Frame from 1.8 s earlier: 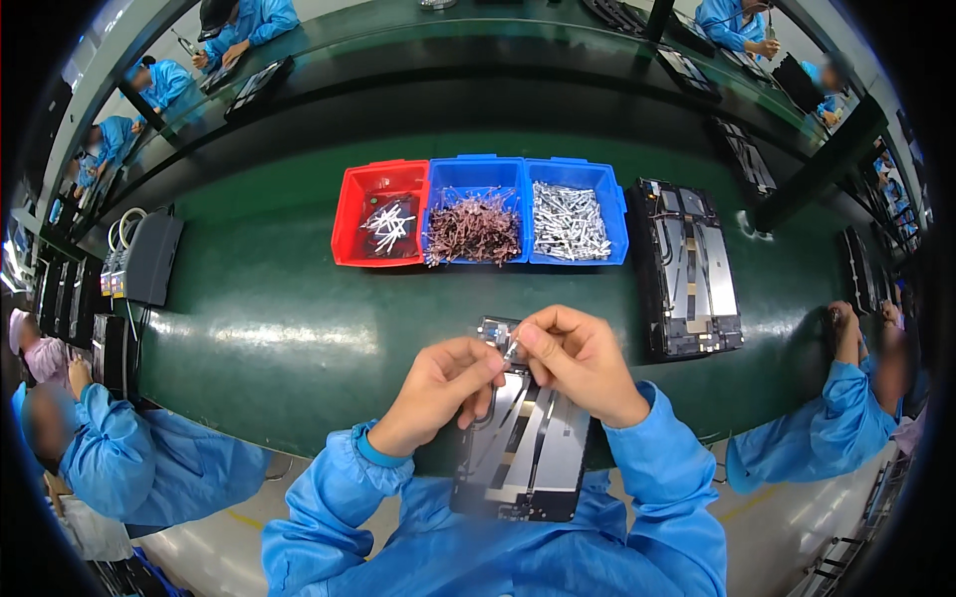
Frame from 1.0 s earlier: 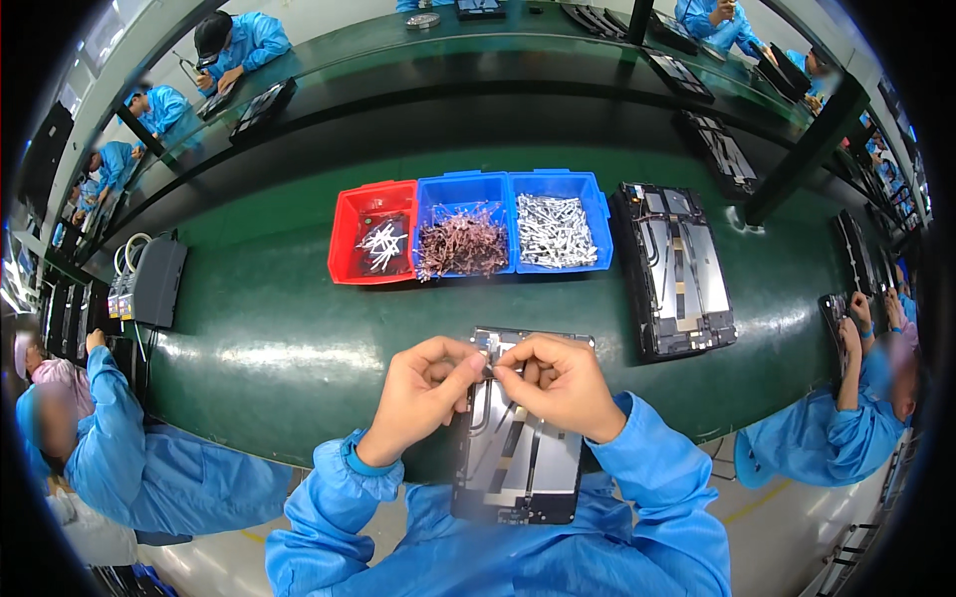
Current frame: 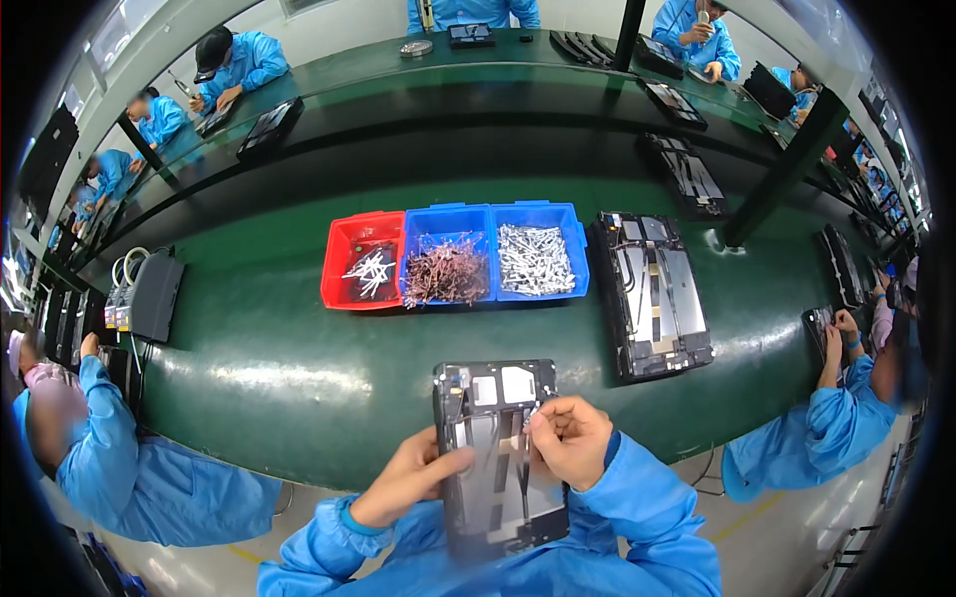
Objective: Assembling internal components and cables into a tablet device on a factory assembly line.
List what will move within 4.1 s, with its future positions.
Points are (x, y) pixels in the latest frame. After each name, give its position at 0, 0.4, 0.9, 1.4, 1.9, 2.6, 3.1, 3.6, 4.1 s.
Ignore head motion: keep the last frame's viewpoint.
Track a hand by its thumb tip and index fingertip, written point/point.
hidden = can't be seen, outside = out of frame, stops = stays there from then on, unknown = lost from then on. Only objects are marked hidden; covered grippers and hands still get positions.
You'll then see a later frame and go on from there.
black tablet with exposed silver interior: (500, 452) (441, 362) (458, 384) (460, 381) (463, 385) (467, 382) (476, 389) (448, 378) (661, 290)
small silver button strip: (529, 421) (564, 390) (494, 449) (492, 448) (495, 452) (501, 453) (517, 451) hidden hidden
left hand: (471, 457)/(466, 437) (463, 441)/(448, 421) (478, 432)/(469, 406) (477, 429)/(465, 396) (477, 430)/(456, 384) (480, 431)/(472, 427) (480, 426)/(463, 384) (445, 439)/(433, 407) (503, 392)/(501, 373)
right hand: (529, 420)/(533, 416) (568, 383)/(562, 377) (499, 449)/(507, 444) (493, 450)/(502, 443) (495, 451)/(508, 448) (502, 435)/(505, 427) (511, 457)/(522, 403) (576, 414)/(580, 335) (709, 306)/(706, 283)

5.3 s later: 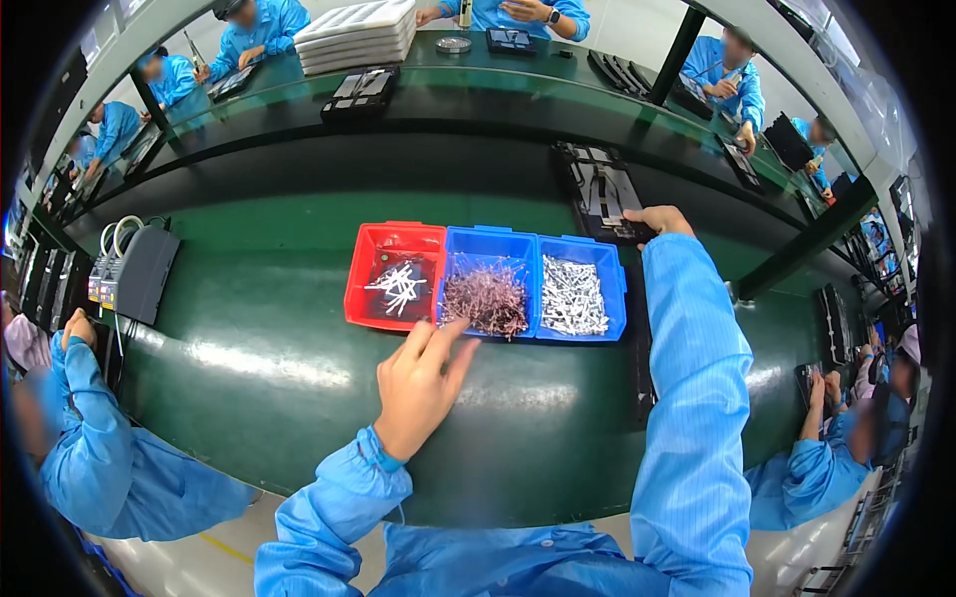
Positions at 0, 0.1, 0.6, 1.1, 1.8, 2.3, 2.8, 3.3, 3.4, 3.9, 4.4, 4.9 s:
black tablet with exposed silver interior: (602, 191) (602, 189) (674, 229) (549, 482) (534, 485) stops
small copper flex cable with pink tab: hidden hidden (474, 302) (453, 325) (488, 462) (499, 463) (492, 451) stops
left hand: (470, 348)/(464, 331) (474, 333)/(466, 316) (468, 312)/(467, 302) (445, 339)/(446, 331) (477, 467)/(482, 457) (475, 471)/(491, 459) (469, 453)/(470, 438) (476, 452)/(467, 450) stops
right hand: (623, 218)/(632, 223) (626, 207)/(633, 215) (741, 266)/(721, 262) (583, 543)/(598, 513) (578, 455)/(611, 416) (510, 472)/(512, 462) (506, 461)/(505, 452) stops

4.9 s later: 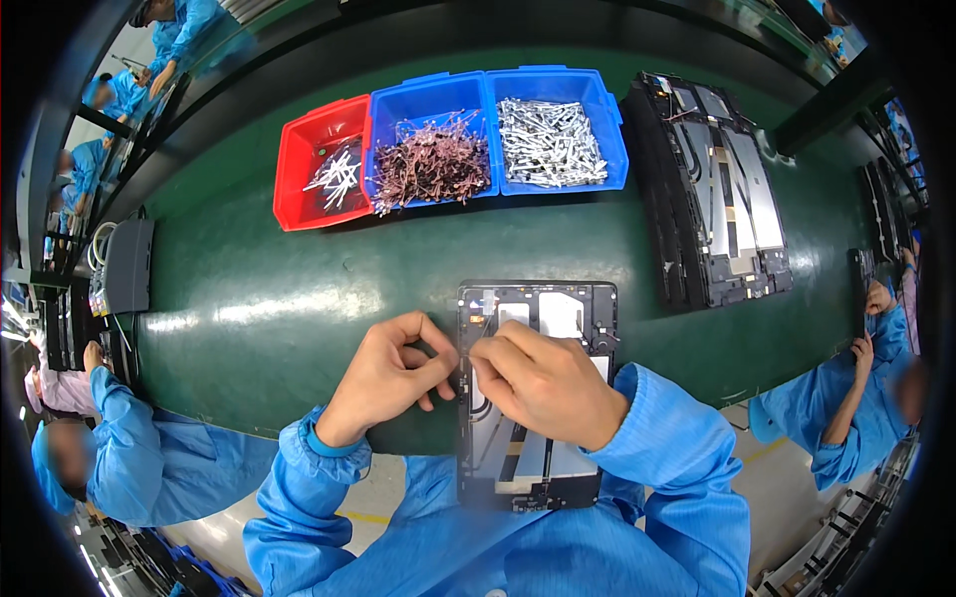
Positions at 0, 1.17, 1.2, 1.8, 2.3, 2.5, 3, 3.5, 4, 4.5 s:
black tablet with exposed silver interior: (533, 396) (533, 396) (533, 396) (533, 396) (533, 396) (533, 396) (533, 396) (533, 396) (533, 396) (495, 398)
small silver button strip: hidden hidden hidden (570, 148) (491, 324) (488, 322) (488, 335) (494, 366) (566, 360) (596, 359)
left hand: (451, 361)/(445, 356) (469, 345)/(451, 345) (470, 345)/(452, 346) (460, 324)/(450, 328) (473, 327)/(480, 300) (463, 328)/(471, 316) (480, 348)/(475, 335) (433, 293)/(441, 305) (447, 393)/(434, 354) (477, 424)/(486, 399)
right hand: (485, 365)/(485, 359) (550, 162)/(557, 156) (551, 161)/(557, 157) (576, 147)/(581, 144) (509, 318)/(500, 322) (506, 335)/(498, 331) (504, 338)/(501, 330) (511, 372)/(510, 369) (566, 358)/(572, 359) (599, 364)/(605, 357)

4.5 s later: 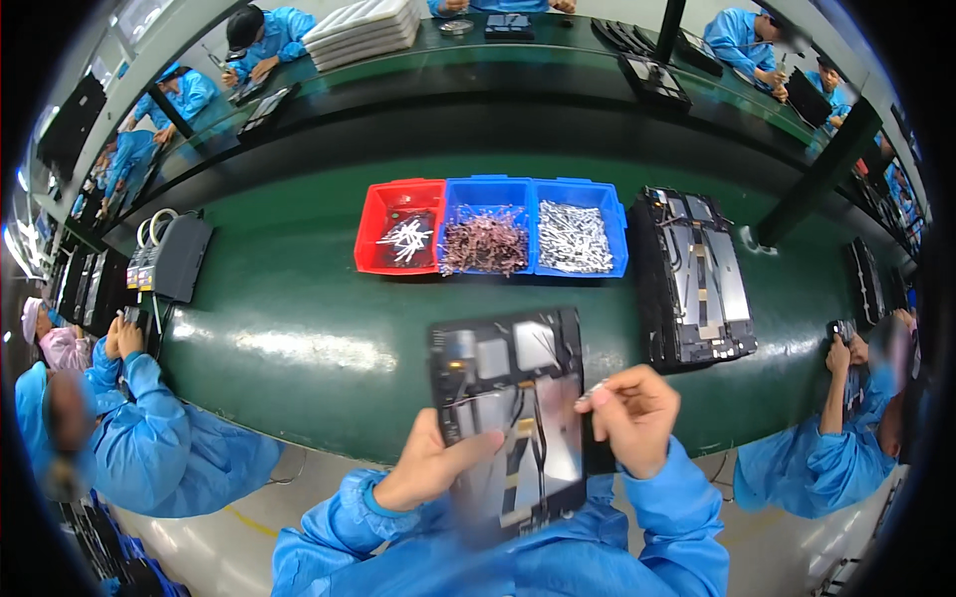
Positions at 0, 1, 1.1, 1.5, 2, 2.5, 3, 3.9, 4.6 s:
black tablet with exposed silver interior: (511, 422) (466, 343) (467, 342) (470, 347) (476, 350) (481, 352) (487, 358) (505, 424) (501, 426)
small silver button strip: (592, 393) (490, 416) (491, 416) (495, 422) (500, 426) (512, 427) (519, 433) hidden hidden
left hand: (497, 436)/(506, 420) (487, 402)/(476, 378) (487, 403)/(476, 377) (486, 403)/(477, 371) (480, 395)/(465, 352) (479, 392)/(469, 352) (486, 402)/(476, 369) (498, 366)/(500, 352) (490, 366)/(518, 349)
right hand: (593, 396)/(598, 392) (492, 421)/(503, 416) (492, 421)/(503, 416) (496, 426)/(510, 422) (498, 425)/(517, 423) (513, 412)/(519, 394) (516, 467)/(528, 412) (535, 458)/(515, 448) (531, 452)/(493, 461)

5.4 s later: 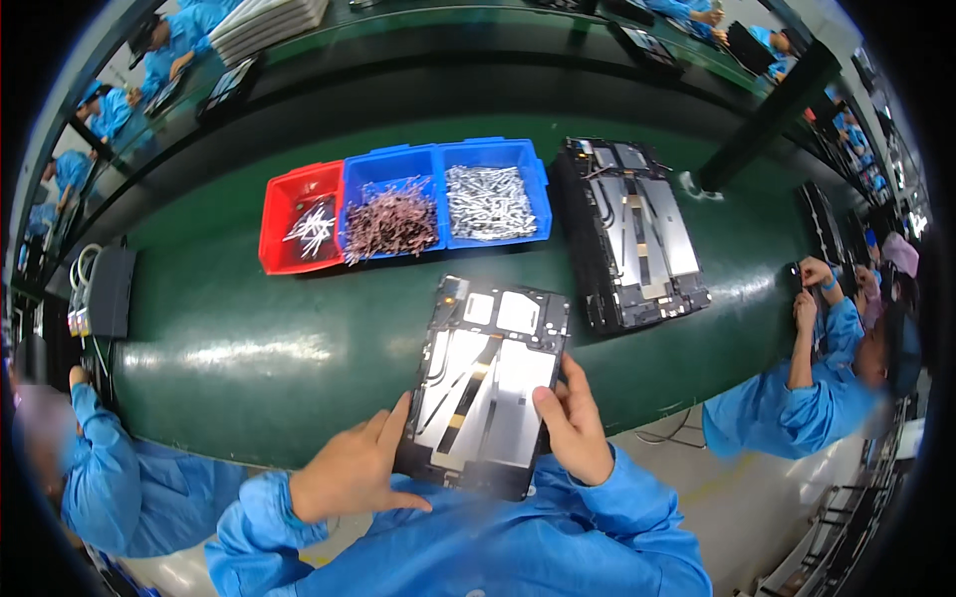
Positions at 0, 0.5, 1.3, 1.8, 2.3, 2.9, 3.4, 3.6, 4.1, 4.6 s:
black tablet with exposed silver interior: (639, 231) (639, 231) hidden hidden hidden hidden hidden hidden (643, 449) (600, 425)
black tablet with exposed silver interior: (485, 388) (486, 383) (654, 223) (655, 223) (664, 218) (674, 362) (650, 411) (650, 432) (670, 439) (638, 428)
stack of black tablets: (627, 239) (627, 239) (627, 239) (627, 239) (633, 224) (631, 374) (615, 418) (600, 440) (600, 452) (573, 443)
left hand: (427, 496)/(404, 395) (435, 486)/(411, 398) (390, 368)/(385, 373) (400, 373)/(395, 377) (572, 345)/(554, 298) (616, 427)/(578, 399) (592, 493)/(598, 476) (590, 529)/(589, 511) (607, 556)/(608, 528) (568, 546)/(564, 518)
right hand: (539, 393)/(551, 354) (532, 392)/(555, 347) (692, 199)/(686, 182) (724, 194)/(715, 193) (705, 222)/(683, 223) (718, 352)/(698, 347) (692, 382)/(677, 357) (682, 406)/(656, 379) (729, 394)/(701, 371) (701, 388)/(677, 370)

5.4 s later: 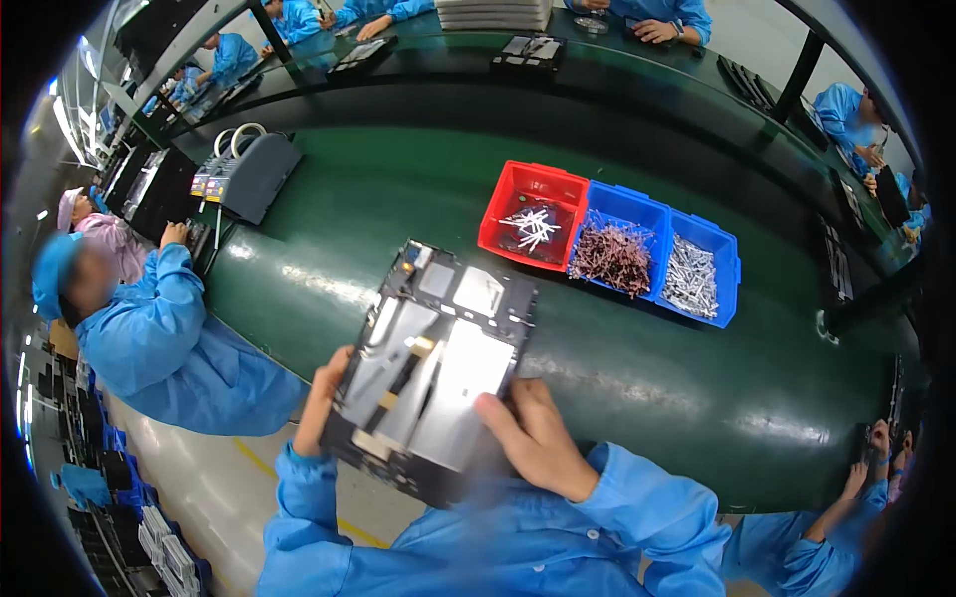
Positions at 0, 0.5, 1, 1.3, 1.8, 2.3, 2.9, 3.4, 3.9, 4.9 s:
black tablet with exposed silver interior: (433, 363) (353, 309) (298, 249) (266, 204) (297, 185) stops
stack of black tablets: (433, 373) (366, 319) (313, 259) (285, 211) (316, 197) stops
black tablet with exposed silver interior: (836, 261) (836, 261) (836, 261) (836, 261) (836, 261) (816, 242) (805, 260) (766, 356) (666, 445) (625, 445)
left hand: (357, 379)/(369, 358) (356, 445)/(328, 430) (338, 325)/(313, 286) (313, 259)/(291, 213) (346, 249)/(335, 209) (443, 262)/(439, 244) (582, 280)/(588, 261) (615, 261)/(616, 249) (613, 241)/(606, 237) (570, 432)/(572, 425)
right hand: (484, 404)/(491, 377) (374, 382)/(414, 347) (524, 371)/(509, 360) (616, 392)/(604, 374) (787, 335)/(780, 333) (813, 269)/(809, 268) (811, 272)/(790, 273) (757, 412)/(724, 406) (636, 517)/(593, 509) (668, 422)/(697, 398)

